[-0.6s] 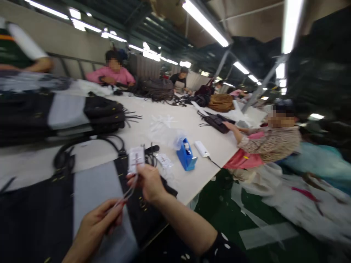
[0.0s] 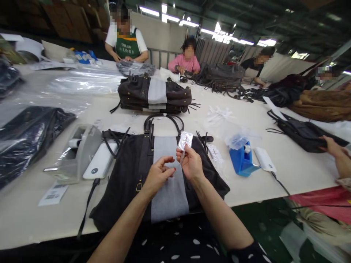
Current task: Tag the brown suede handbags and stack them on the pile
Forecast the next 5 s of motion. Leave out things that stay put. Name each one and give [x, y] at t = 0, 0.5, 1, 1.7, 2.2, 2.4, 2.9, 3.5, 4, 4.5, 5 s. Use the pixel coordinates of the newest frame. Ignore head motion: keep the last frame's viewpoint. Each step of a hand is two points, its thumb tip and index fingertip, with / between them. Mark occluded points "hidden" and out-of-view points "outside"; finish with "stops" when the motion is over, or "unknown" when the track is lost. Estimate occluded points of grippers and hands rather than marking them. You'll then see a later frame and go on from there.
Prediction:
white hang tag in clear sleeve: [185, 141] [181, 142] [180, 145] [190, 149] [166, 166] [163, 165] [168, 167] [168, 170] [169, 173] [167, 173] [164, 149]
left hand: [174, 169]/[172, 159] [176, 169]/[178, 165] [169, 172]/[167, 171] [161, 170]/[159, 169] [157, 158]/[153, 161] [161, 152]/[158, 155] [148, 139]/[153, 138] [150, 147]/[151, 147] [140, 168]/[146, 155] [118, 174]/[135, 169] [147, 135]/[144, 134]
right hand: [186, 145]/[183, 146] [181, 146]/[178, 147] [180, 152]/[179, 151] [185, 158]/[184, 154] [172, 169]/[170, 177] [161, 156]/[159, 152] [161, 151]/[160, 155] [162, 154]/[162, 158] [161, 156]/[161, 160] [160, 158]/[160, 161] [155, 137]/[155, 142]

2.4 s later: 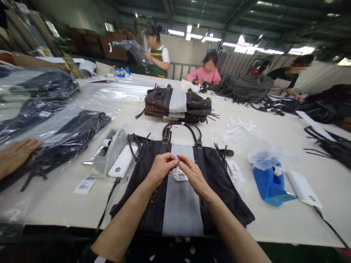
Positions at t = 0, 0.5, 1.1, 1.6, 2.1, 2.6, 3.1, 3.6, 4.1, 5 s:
white hang tag in clear sleeve: [180, 174] [185, 177] [184, 180] [184, 184] [183, 183] [182, 157] [180, 158] [178, 158] [177, 158] [167, 150]
left hand: [180, 161]/[177, 163] [167, 145]/[171, 145] [168, 153]/[168, 153] [162, 175]/[168, 162] [143, 176]/[155, 174] [165, 141]/[163, 140] [162, 140]/[165, 138] [162, 139]/[164, 137] [162, 139]/[163, 137] [157, 136]/[158, 134]
right hand: [180, 165]/[178, 160] [179, 159]/[178, 163] [179, 162]/[178, 167] [178, 165]/[177, 169] [177, 166]/[177, 169] [174, 145]/[174, 149] [168, 139]/[169, 142] [165, 138]/[168, 142] [165, 139]/[167, 143] [160, 138]/[159, 140]

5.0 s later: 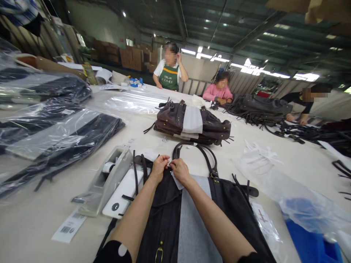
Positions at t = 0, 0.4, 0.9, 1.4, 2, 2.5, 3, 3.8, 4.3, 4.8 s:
white hang tag in clear sleeve: [178, 180] [179, 181] [180, 179] [172, 178] [171, 174] [171, 175] [167, 176] [183, 176] [183, 185] [180, 187]
left hand: [168, 161]/[169, 157] [169, 161]/[170, 158] [173, 164]/[173, 161] [169, 163]/[170, 156] [168, 171]/[168, 163] [170, 180]/[171, 172] [185, 202]/[187, 182] [167, 185]/[172, 177] unknown
right hand: [172, 163]/[170, 164] [170, 163]/[169, 165] [174, 163]/[172, 164] [174, 172]/[178, 168] [173, 174]/[176, 168] [171, 173]/[176, 168] [173, 173]/[174, 170] [183, 176]/[180, 169] [181, 185]/[177, 183] [182, 187]/[176, 183]

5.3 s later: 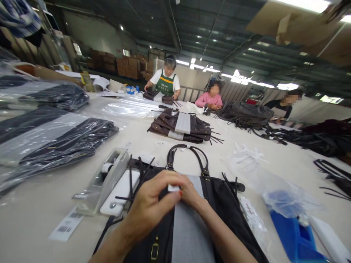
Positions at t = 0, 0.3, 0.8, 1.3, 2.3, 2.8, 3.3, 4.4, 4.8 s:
white barcode paper tag: hidden hidden [161, 145] [160, 139] [167, 146] [173, 152] [187, 185] [198, 185] [200, 185]
left hand: [175, 184]/[178, 175] [174, 190]/[175, 179] [172, 194]/[173, 178] [173, 193]/[172, 177] [158, 147]/[157, 141] [165, 145]/[168, 146] [172, 163]/[173, 162] [169, 165]/[166, 169] [168, 169]/[169, 165]
right hand: [176, 188]/[170, 184] [181, 171]/[174, 171] [164, 147]/[162, 140] [162, 139]/[162, 139] [166, 147]/[167, 151] [178, 155]/[177, 154] [175, 161]/[172, 164] [187, 175]/[184, 178] [178, 170]/[177, 172]

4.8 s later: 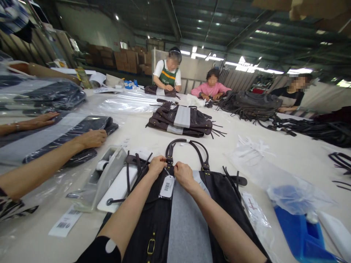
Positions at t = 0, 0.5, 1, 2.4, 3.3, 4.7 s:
white barcode paper tag: [200, 180] [198, 179] [177, 171] [164, 177] [167, 176] [164, 177]
left hand: [166, 165]/[167, 161] [165, 163]/[167, 165] [163, 158]/[166, 157] [170, 166]/[171, 165] [167, 164]/[169, 165] [167, 168]/[169, 168]
right hand: [176, 166]/[175, 168] [171, 164]/[170, 164] [170, 178]/[170, 168] [169, 161]/[171, 165] [171, 162]/[171, 162] [171, 165]/[168, 164]

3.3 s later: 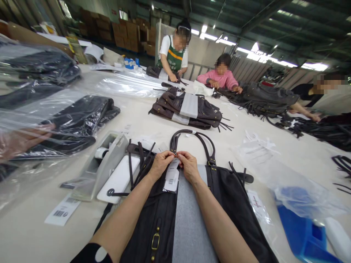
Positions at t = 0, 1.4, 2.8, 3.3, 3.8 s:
dark suede handbag with white paper band: [192, 216] [192, 216] [196, 242] [196, 235] [196, 242]
left hand: [174, 156]/[175, 158] [173, 161]/[174, 160] outside unknown
right hand: [179, 155]/[178, 154] [177, 157]/[174, 157] outside/[239, 241] [281, 224]/[273, 215] [256, 239]/[260, 223]

